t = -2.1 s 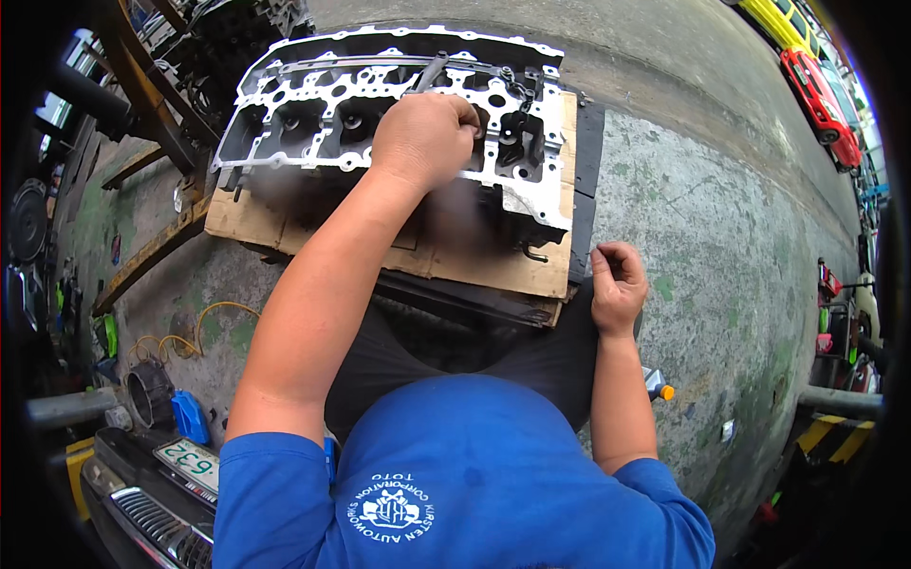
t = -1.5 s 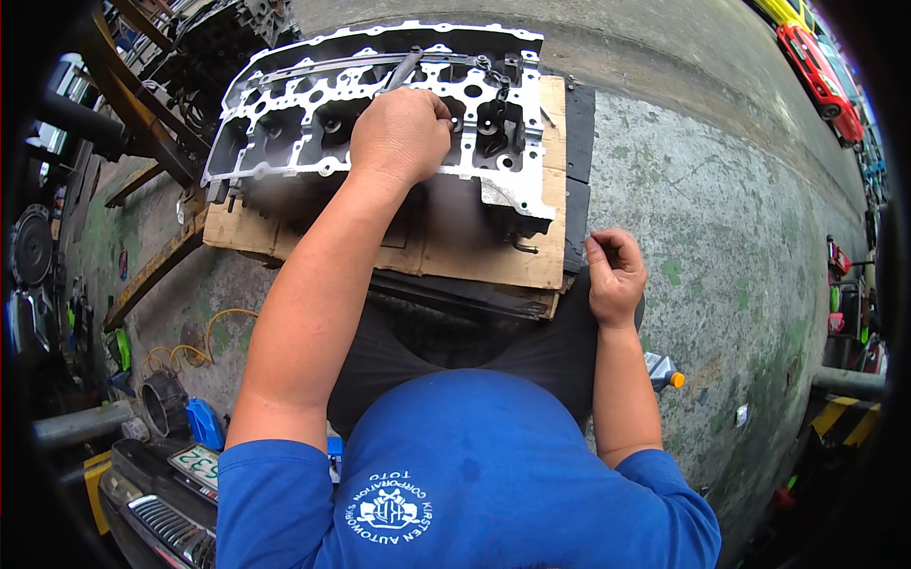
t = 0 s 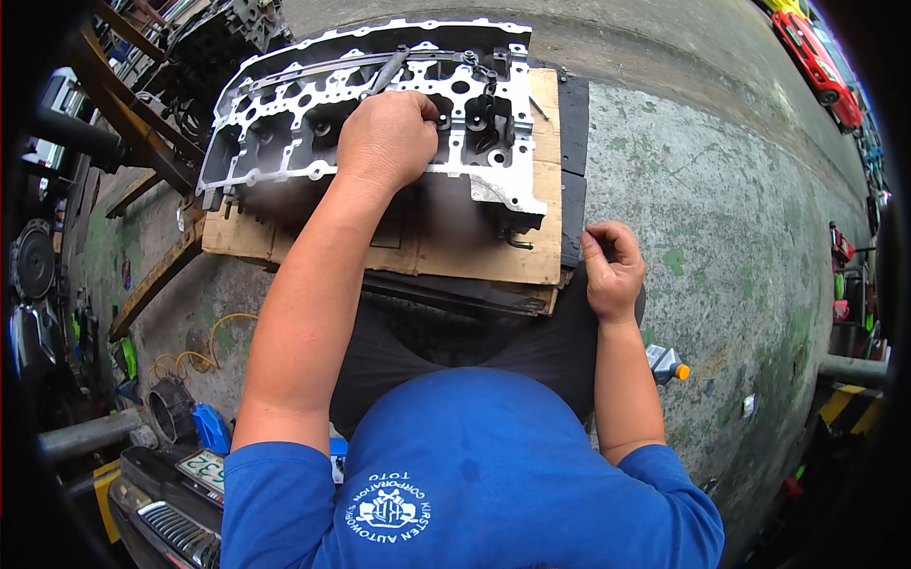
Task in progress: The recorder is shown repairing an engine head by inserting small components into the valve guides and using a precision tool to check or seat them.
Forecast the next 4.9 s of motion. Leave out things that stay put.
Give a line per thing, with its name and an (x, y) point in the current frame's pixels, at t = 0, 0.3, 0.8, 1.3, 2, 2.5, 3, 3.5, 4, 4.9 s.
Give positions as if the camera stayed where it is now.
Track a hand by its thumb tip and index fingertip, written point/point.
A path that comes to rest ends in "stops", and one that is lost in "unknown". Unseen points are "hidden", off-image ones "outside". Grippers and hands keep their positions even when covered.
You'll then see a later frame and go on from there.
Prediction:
thin metal pick: hidden hidden hidden hidden (498, 119) (460, 123) (457, 123) (456, 122) (471, 124) hidden
left hand: (425, 123)/(430, 120) (426, 126)/(428, 123) (441, 121)/(426, 121) (435, 125)/(430, 123) (266, 86)/(268, 66) (278, 97)/(282, 77) (277, 99)/(281, 78) (277, 99)/(281, 78) (299, 84)/(298, 54) (241, 89)/(241, 61)
right hand: (585, 238)/(590, 233) (583, 237)/(589, 232) (583, 237)/(590, 233) (584, 237)/(590, 232) (528, 134)/(529, 116) (480, 132)/(472, 121) (479, 134)/(469, 121) (476, 132)/(470, 119) (504, 114)/(505, 96) (435, 89)/(447, 77)

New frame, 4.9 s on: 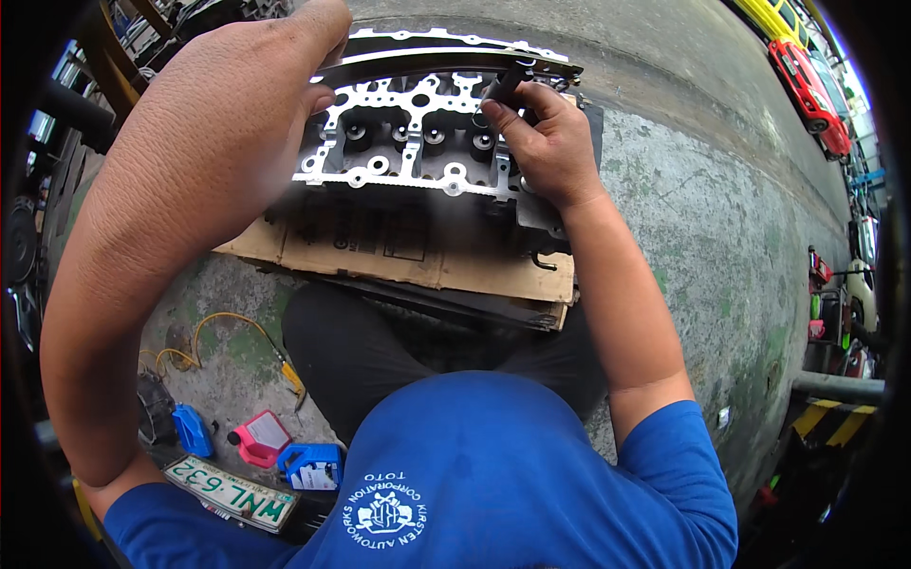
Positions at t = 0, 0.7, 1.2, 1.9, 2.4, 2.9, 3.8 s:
long metal valve spring compressor lever with chain: (434, 58) (429, 114) (432, 118) (446, 116) (446, 113) (451, 108) (417, 81)
left hand: (304, 79)/(310, 48) (352, 158)/(357, 146) (356, 169)/(361, 153) (367, 176)/(370, 158) (365, 182)/(364, 173) (374, 171)/(367, 170) (324, 140)/(301, 152)
right hand: (483, 111)/(491, 99) (495, 125)/(505, 116) (493, 126)/(503, 114) (582, 115)/(580, 105) (551, 114)/(556, 105) (561, 117)/(561, 106) (552, 110)/(550, 94)

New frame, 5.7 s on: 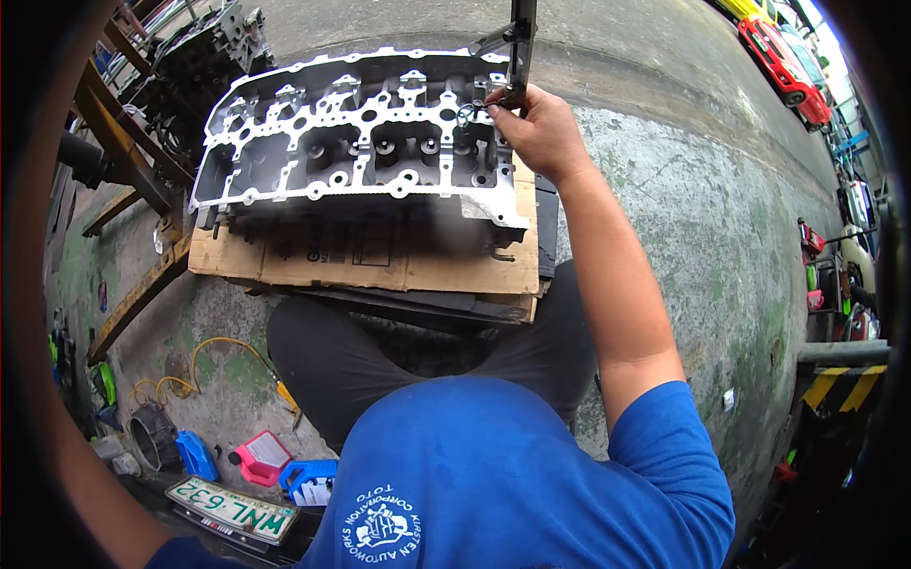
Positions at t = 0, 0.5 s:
long metal valve spring compressor lever with chain: (522, 28) (372, 210)
left hand: outside (245, 334)/(251, 256)
right hand: (491, 111)/(493, 105) (448, 80)/(469, 81)

